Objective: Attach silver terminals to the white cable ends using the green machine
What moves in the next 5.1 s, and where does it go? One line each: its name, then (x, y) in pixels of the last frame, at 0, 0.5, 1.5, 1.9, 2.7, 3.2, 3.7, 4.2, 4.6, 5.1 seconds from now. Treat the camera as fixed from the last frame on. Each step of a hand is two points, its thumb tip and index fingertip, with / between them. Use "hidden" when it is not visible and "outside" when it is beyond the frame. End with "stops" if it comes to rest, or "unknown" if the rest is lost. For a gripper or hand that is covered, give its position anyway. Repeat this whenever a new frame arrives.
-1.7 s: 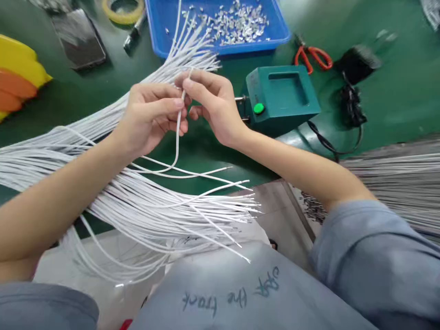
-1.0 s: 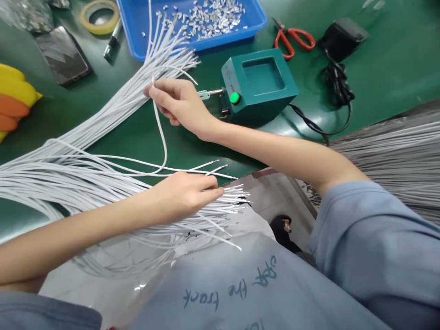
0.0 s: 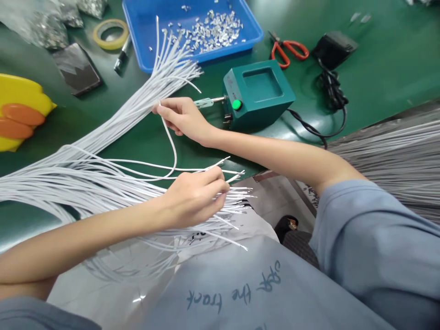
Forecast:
red-handled scissors: (286, 49) (286, 49) (286, 49) (286, 49) (285, 50) outside (229, 113) (220, 119) stops
single white cable: (170, 139) (170, 121) (179, 134) (178, 132) (180, 137) (179, 138) (175, 139) (175, 142) stops
small bunch of white cables: (228, 176) (222, 141) (207, 140) (207, 134) (211, 133) (212, 133) (212, 137) (211, 142) stops
left hand: (222, 191)/(224, 193) (208, 144)/(211, 147) (182, 110)/(182, 122) (181, 109)/(179, 120) (182, 111)/(189, 120) (179, 113)/(185, 113) (179, 116)/(184, 122) (181, 119)/(187, 125) (181, 122)/(186, 130) (179, 119)/(183, 124)
right hand: (147, 103)/(162, 119) (162, 119)/(178, 130) (176, 99)/(158, 102) (175, 97)/(173, 104) (281, 47)/(286, 45) outside (229, 121)/(213, 97) (222, 122)/(198, 108) (221, 126)/(202, 114) (226, 121)/(209, 111)

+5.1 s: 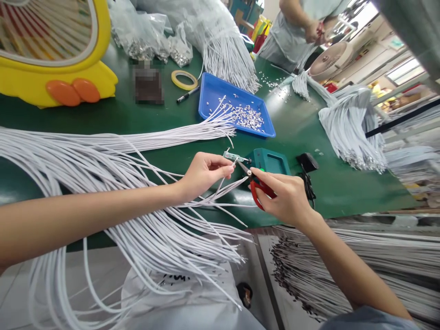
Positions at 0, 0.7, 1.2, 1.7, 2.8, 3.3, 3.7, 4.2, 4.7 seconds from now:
red-handled scissors: (255, 181) (291, 165) (279, 149) (291, 158) stops
single white cable: (222, 183) (224, 190) (222, 196) (214, 191) (207, 170) (207, 170) (207, 170) (207, 170) (217, 163)
small bunch of white cables: (232, 187) (238, 191) (237, 193) (230, 188) (227, 236) (223, 230) (222, 231) (228, 233) (229, 220)
left hand: (236, 170)/(236, 173) (244, 178)/(239, 181) (244, 191)/(239, 192) (223, 203)/(227, 196) (220, 246)/(220, 244) (215, 234)/(209, 231) (212, 236)/(208, 236) (218, 234)/(210, 240) (213, 172)/(204, 168)
right hand: (260, 183)/(252, 171) (285, 168)/(290, 162) (275, 153)/(275, 150) (327, 176)/(310, 158) (307, 183)/(292, 167) unknown

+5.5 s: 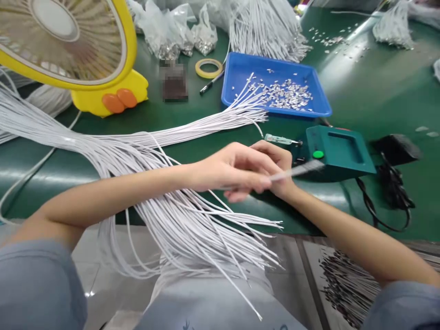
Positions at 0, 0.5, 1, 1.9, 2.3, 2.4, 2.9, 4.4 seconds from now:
single white cable: (278, 176) (244, 172) (243, 173) (244, 171) (242, 171) (239, 167) (238, 179) (242, 181)
left hand: (278, 189)/(279, 188) (263, 169)/(257, 165) (271, 165)/(256, 165) (266, 164)/(258, 168) (264, 162)/(256, 164) (264, 160)/(256, 162) (268, 161)/(257, 167) (273, 163)/(262, 168)
right hand: (253, 153)/(248, 152) (259, 151)/(259, 155) (258, 149)/(255, 151) (267, 156)/(263, 155) (280, 146)/(275, 152) (285, 141)/(276, 145) (264, 160)/(262, 163) (265, 152)/(267, 159)

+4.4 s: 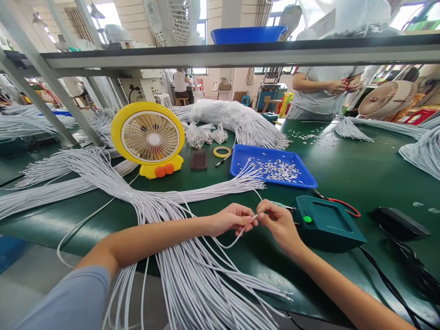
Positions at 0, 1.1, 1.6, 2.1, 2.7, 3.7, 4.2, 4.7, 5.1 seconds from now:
single white cable: (240, 235) (247, 236) (245, 243) (246, 236) stops
left hand: (258, 219)/(255, 226) (258, 226)/(256, 229) (260, 228)/(255, 236) (258, 227)/(252, 232) (256, 227)/(252, 232) (257, 227)/(253, 229) (258, 229)/(255, 226) (254, 221)/(253, 225) (258, 225)/(251, 228)
right hand: (254, 212)/(258, 218) (254, 215)/(253, 211) (253, 218)/(252, 212) (250, 216)/(251, 213) (256, 210)/(251, 214) (252, 214)/(264, 213) (252, 214)/(262, 213) (256, 213)/(259, 208) (252, 215)/(260, 208)

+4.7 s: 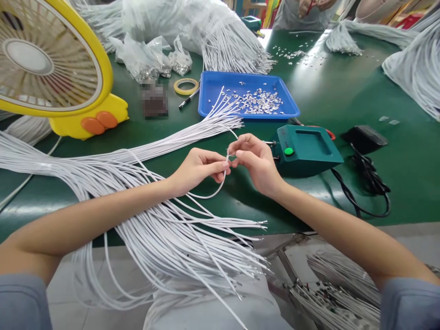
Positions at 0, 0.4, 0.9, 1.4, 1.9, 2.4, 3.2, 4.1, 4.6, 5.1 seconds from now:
left hand: (233, 164)/(232, 168) (238, 168)/(230, 172) (235, 169)/(233, 172) (238, 167)/(230, 175) (233, 164)/(225, 169) (235, 170)/(225, 176) (236, 172)/(227, 174) (232, 162)/(230, 167) (237, 163)/(230, 169) (239, 167)/(228, 172)
right hand: (235, 153)/(239, 146) (229, 157)/(239, 147) (232, 161)/(235, 147) (227, 160)/(230, 142) (233, 150)/(234, 137) (227, 162)/(221, 151) (231, 154)/(234, 144) (233, 154)/(235, 145) (238, 154)/(230, 144) (227, 158)/(229, 141)

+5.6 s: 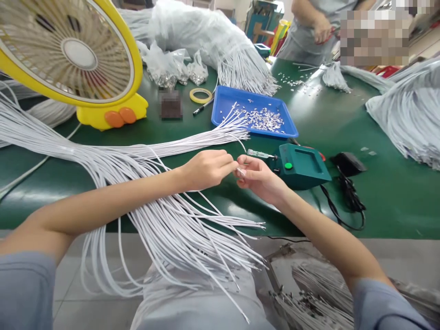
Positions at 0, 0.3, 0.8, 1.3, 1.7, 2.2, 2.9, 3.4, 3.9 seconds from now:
single white cable: (232, 167) (228, 180) (226, 183) (212, 185) (230, 179) (227, 180) (225, 180) (226, 180) (228, 172)
left hand: (234, 168)/(232, 174) (241, 164)/(237, 169) (241, 169)/(236, 173) (228, 167)/(231, 171) (240, 165)/(245, 153) (236, 164)/(242, 156) (240, 163)/(241, 156) (240, 165)/(241, 156) (243, 154)/(244, 143)
right hand: (239, 171)/(240, 163) (242, 162)/(239, 150) (238, 163)/(233, 162) (235, 168)/(235, 171) (264, 157)/(259, 149) (260, 159)/(260, 151) (253, 165)/(255, 164) (253, 158)/(255, 153) (283, 140)/(272, 138)

